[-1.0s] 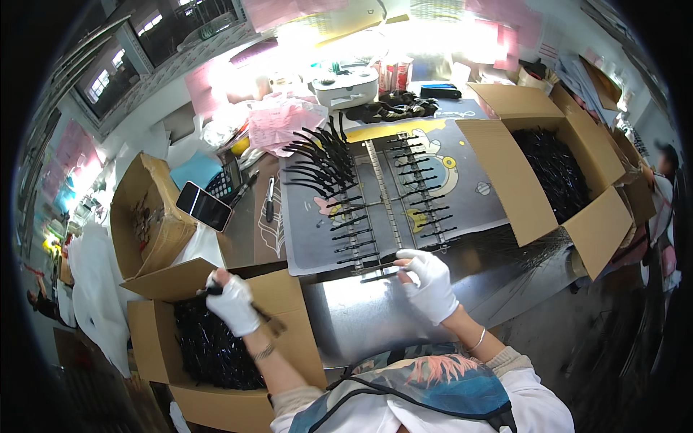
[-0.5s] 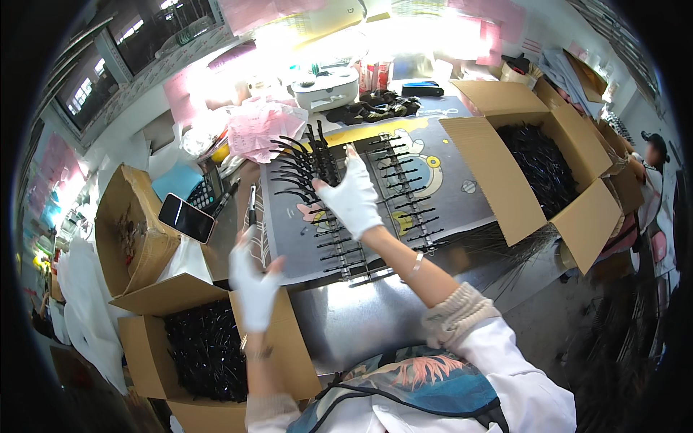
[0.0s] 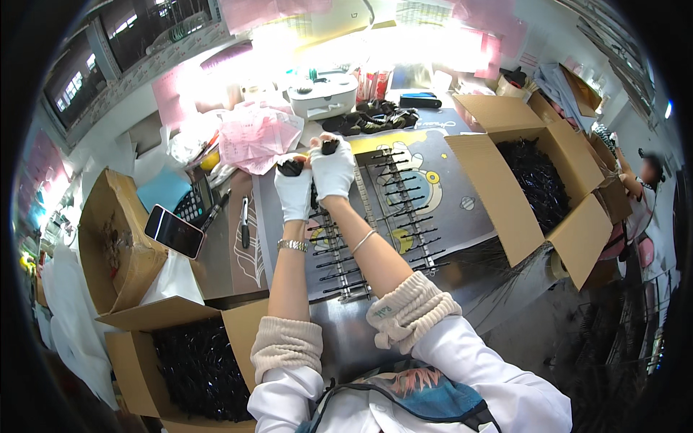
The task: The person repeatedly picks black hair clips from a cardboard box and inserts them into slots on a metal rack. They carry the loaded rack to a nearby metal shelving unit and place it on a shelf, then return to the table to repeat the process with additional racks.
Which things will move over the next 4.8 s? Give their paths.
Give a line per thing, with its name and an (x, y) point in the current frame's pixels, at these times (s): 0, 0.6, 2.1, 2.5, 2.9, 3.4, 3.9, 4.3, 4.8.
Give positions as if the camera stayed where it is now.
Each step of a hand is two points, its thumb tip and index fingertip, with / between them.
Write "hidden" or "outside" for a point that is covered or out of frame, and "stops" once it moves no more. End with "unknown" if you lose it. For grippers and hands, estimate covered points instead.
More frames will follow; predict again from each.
metal slotted rack: (370, 220) (370, 220) (364, 204) (403, 344) (410, 364) (427, 372) outside outside outside
left hand: (310, 160)/(304, 158) (317, 148)/(312, 150) (319, 375)/(313, 362) (450, 346)/(445, 333) (433, 366)/(417, 373) (443, 390)/(435, 399) outside outside outside
right hand: (311, 139)/(325, 135) (320, 160)/(318, 174) (383, 263)/(386, 247) (441, 378)/(454, 329) (415, 414)/(421, 386) (496, 364)/(468, 354) outside/(246, 430) outside (404, 322)/(402, 333)

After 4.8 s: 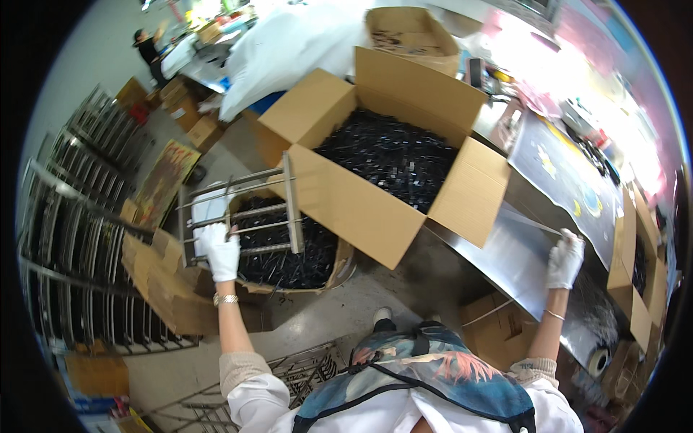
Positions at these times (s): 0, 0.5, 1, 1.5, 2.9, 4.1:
metal slotted rack: (241, 214) (390, 158) (598, 200) (420, 320) hidden hidden
metal slotted rack: (306, 376) hidden hidden hidden (315, 390) (526, 298)
thin metal rod: (535, 225) (555, 302) hidden hidden hidden hidden
left hand: (234, 226)/(227, 230) (343, 164)/(332, 166) (570, 177)/(559, 167) (430, 334)/(424, 346) (325, 393)/(314, 395) (531, 335)/(514, 356)
right hand: (570, 232)/(568, 234) (587, 294)/(581, 300) (619, 233)/(642, 199) (487, 211)/(482, 184) (432, 386)/(432, 382) (601, 331)/(577, 279)

